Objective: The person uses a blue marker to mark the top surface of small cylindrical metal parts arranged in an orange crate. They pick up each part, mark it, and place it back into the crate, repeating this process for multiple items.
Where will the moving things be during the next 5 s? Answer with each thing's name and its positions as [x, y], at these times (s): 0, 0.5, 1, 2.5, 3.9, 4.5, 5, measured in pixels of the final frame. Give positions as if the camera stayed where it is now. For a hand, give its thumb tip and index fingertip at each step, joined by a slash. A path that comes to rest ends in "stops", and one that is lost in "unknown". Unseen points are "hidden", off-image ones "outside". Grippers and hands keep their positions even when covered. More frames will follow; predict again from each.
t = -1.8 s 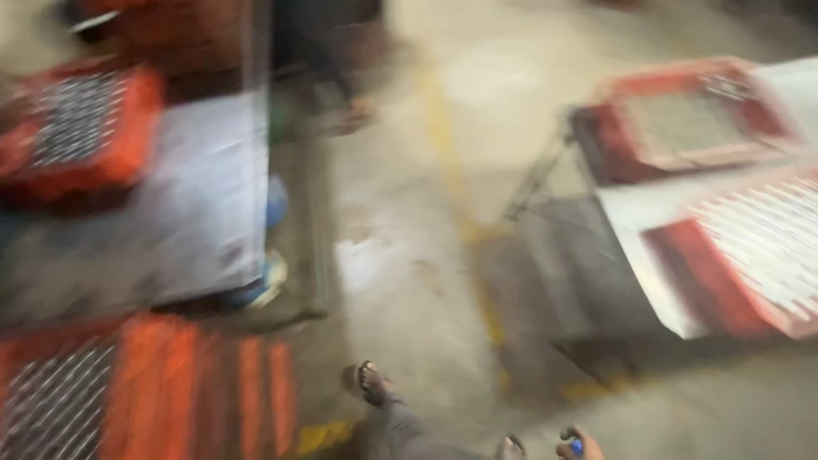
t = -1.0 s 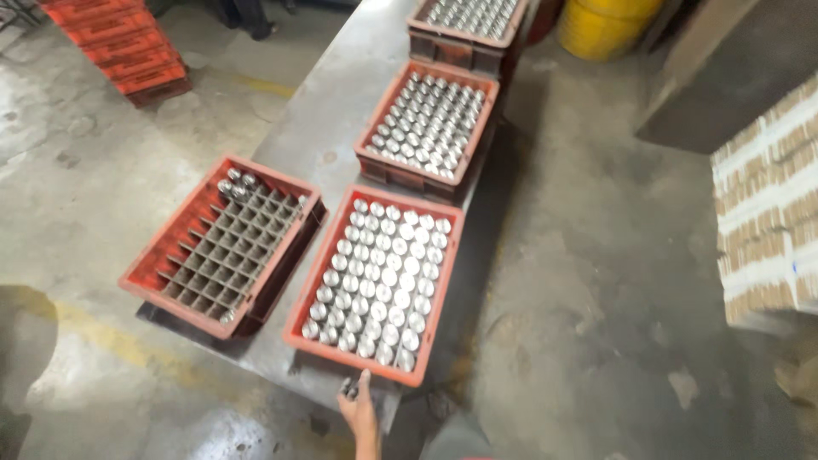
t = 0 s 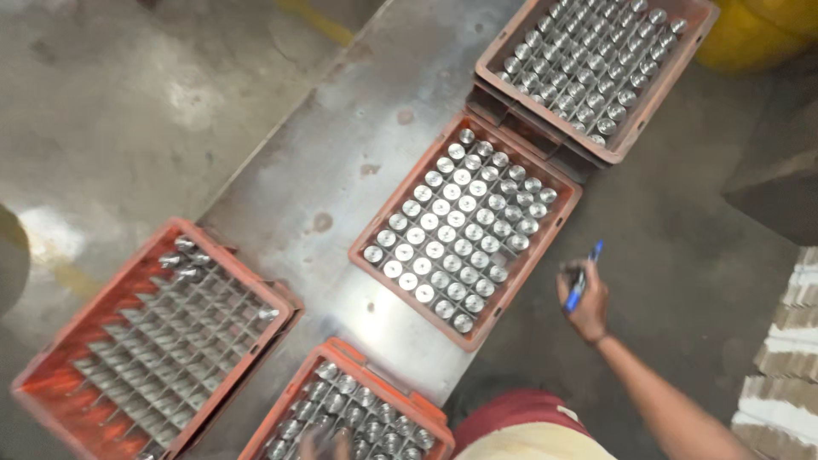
blue marker: [583, 277] [576, 259] [572, 258] [484, 368] [384, 381] [375, 343] [394, 330]
orange crate of metal parts: [465, 227] [465, 227] [465, 227] [465, 227] [465, 227] [465, 227] [465, 250]
metal cylinder part: hidden hidden hidden [451, 398] [526, 255] [523, 254] hidden
left hand: [357, 404]/[336, 391] [416, 289]/[404, 289] [419, 285]/[400, 271] [470, 389]/[465, 376] [395, 381]/[398, 387] [389, 326]/[400, 327] [397, 305]/[402, 297]
right hand: [556, 268]/[566, 257] [553, 251]/[562, 243] [550, 250]/[559, 242] [483, 376]/[466, 349] [521, 258]/[529, 228] [503, 255]/[516, 242] [502, 205]/[507, 183]

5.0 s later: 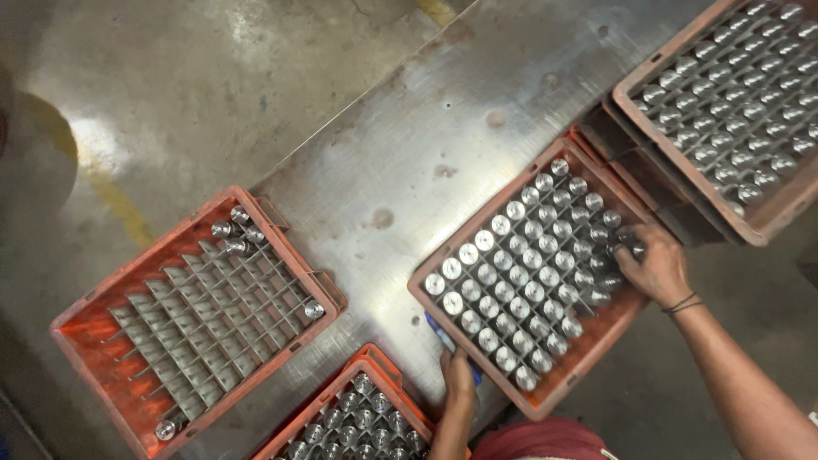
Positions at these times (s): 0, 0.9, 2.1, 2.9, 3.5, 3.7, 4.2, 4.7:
blue marker: [450, 346] outside outside outside outside outside outside outside
orange crate of metal parts: [537, 272] [454, 422] outside stops
left hand: [460, 322]/[463, 311] outside outside outside outside outside outside outside
right hand: [608, 242]/[618, 218] [542, 364]/[520, 331] outside outside outside outside outside outside

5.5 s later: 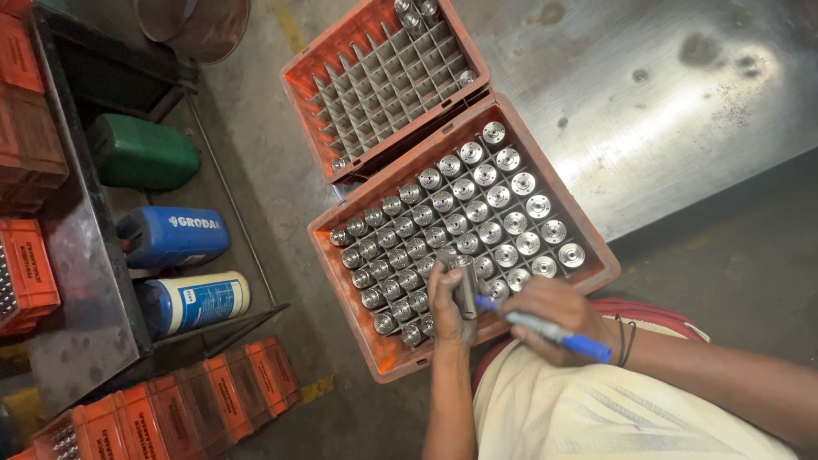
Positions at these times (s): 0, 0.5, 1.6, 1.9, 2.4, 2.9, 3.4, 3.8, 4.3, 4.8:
blue marker: [544, 328] [565, 304] [553, 328] [586, 291] [601, 271] [567, 307] [587, 292] [591, 279] [561, 298] [556, 283]
metal cylinder part: hidden hidden hidden hidden hidden hidden hidden hidden [469, 238] [487, 243]
left hand: [457, 270]/[457, 256] [482, 284]/[463, 270] [470, 257]/[474, 241] [486, 273]/[469, 255] [501, 254]/[480, 240] [465, 232]/[490, 228] [500, 244]/[491, 237] [500, 236]/[469, 223] [441, 220]/[473, 219] [483, 220]/[479, 211]
right hand: [513, 329]/[500, 309] [536, 298]/[525, 282] [528, 321]/[519, 304] [557, 286]/[548, 267] [570, 267]/[562, 248] [542, 296]/[536, 284] [556, 290]/[549, 274] [565, 275]/[556, 258] [535, 286]/[527, 273] [536, 274]/[526, 263]

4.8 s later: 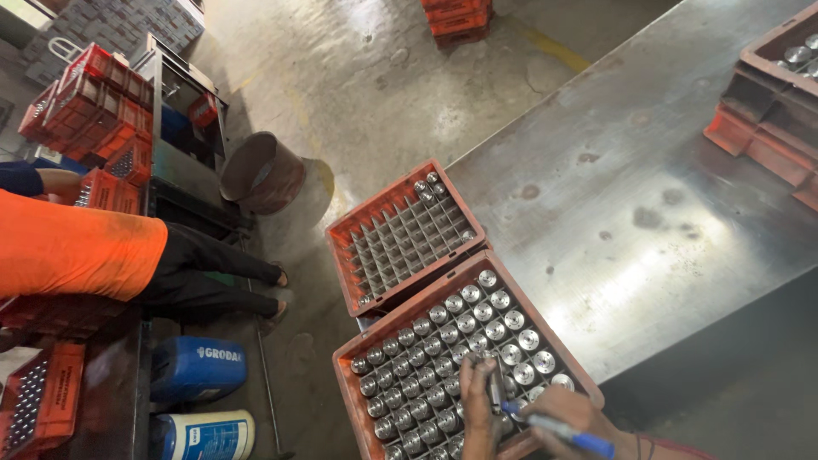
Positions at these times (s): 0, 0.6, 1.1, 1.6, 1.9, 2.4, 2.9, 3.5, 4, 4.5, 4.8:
blue marker: [557, 428] [572, 408] [569, 388] [542, 403] [546, 413] [553, 388] [550, 377] [530, 397] [526, 406] [536, 382] [537, 380]
metal cylinder part: [493, 385] [476, 372] hidden hidden hidden hidden hidden hidden hidden hidden hidden
metal cylinder part: hidden hidden [467, 346] [482, 359] [486, 365] [476, 347] hidden hidden hidden hidden hidden
metal cylinder part: hidden hidden hidden hidden hidden hidden [464, 349] [443, 338] [471, 357] [453, 340] hidden
left hand: [487, 361]/[484, 352] [493, 367]/[475, 357] [469, 346]/[456, 342] [457, 345]/[483, 345] [480, 345]/[481, 342] [485, 356]/[468, 335] [483, 348]/[470, 346] [424, 331]/[443, 323] [469, 339]/[470, 329] [470, 340]/[451, 325] [464, 318]/[443, 312]
right hand: [537, 417]/[527, 405] [547, 405]/[538, 389] [548, 383]/[540, 372] [523, 403]/[514, 389] [523, 403]/[516, 392] [531, 384]/[522, 369] [525, 374]/[519, 357] [512, 389]/[503, 373] [507, 393]/[499, 383] [512, 381]/[506, 361] [514, 379]/[506, 361]

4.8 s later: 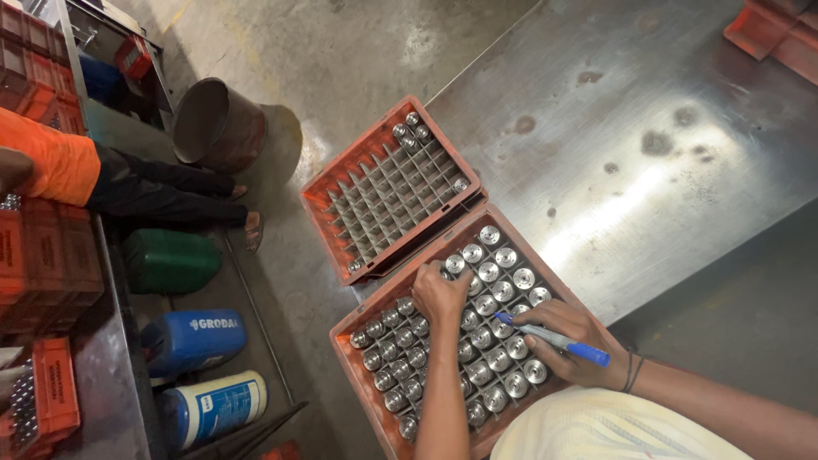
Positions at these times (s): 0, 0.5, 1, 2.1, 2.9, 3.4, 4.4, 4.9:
blue marker: [553, 339] [535, 344] [543, 349] [531, 344] [540, 346] [545, 334] [524, 356] [527, 350]
metal cylinder part: [442, 273] [469, 305] [477, 307] [476, 308] [437, 290] [410, 300] [460, 321] [419, 302]
left hand: [464, 273]/[442, 269] [455, 288]/[471, 279] [469, 296]/[472, 288] [449, 292]/[464, 280] [461, 299]/[419, 276] [385, 290]/[385, 308] [456, 310]/[449, 298] [425, 302]/[412, 293]
right hand: [529, 339]/[519, 322] [513, 344]/[505, 328] [518, 354]/[512, 344] [506, 348]/[500, 338] [516, 348]/[506, 332] [519, 335]/[510, 321] [499, 362]/[491, 349] [503, 354]/[494, 339]

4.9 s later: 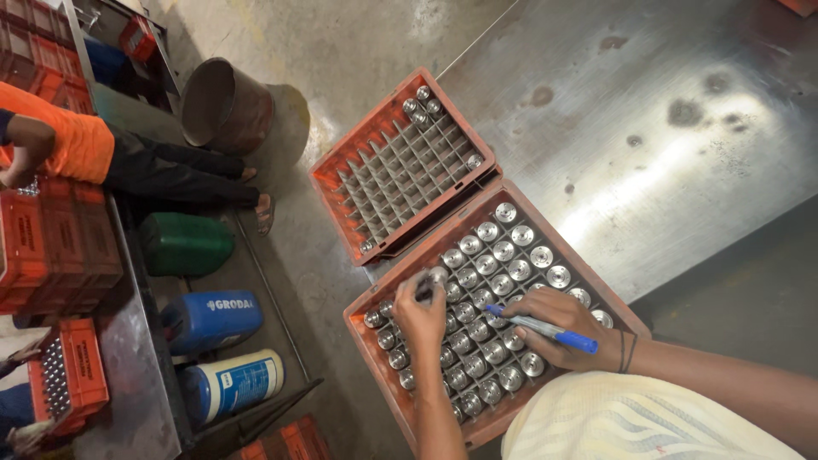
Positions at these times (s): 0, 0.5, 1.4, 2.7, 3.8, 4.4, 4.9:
blue marker: [542, 328] [544, 336] [543, 338] [540, 354] [556, 324] [553, 343] [551, 356]
metal cylinder part: hidden [430, 298] [448, 307] hidden hidden hidden hidden
left hand: [438, 281]/[424, 272] [423, 306]/[422, 286] [456, 298]/[452, 300] [458, 281]/[479, 281] [494, 304]/[472, 300] [459, 289]/[477, 285] [480, 292]/[476, 282]
right hand: [517, 332]/[509, 317] [516, 335]/[507, 323] [518, 342]/[509, 329] [517, 348]/[507, 336] [531, 328]/[519, 311] [526, 342]/[516, 327] [529, 348]/[518, 336]

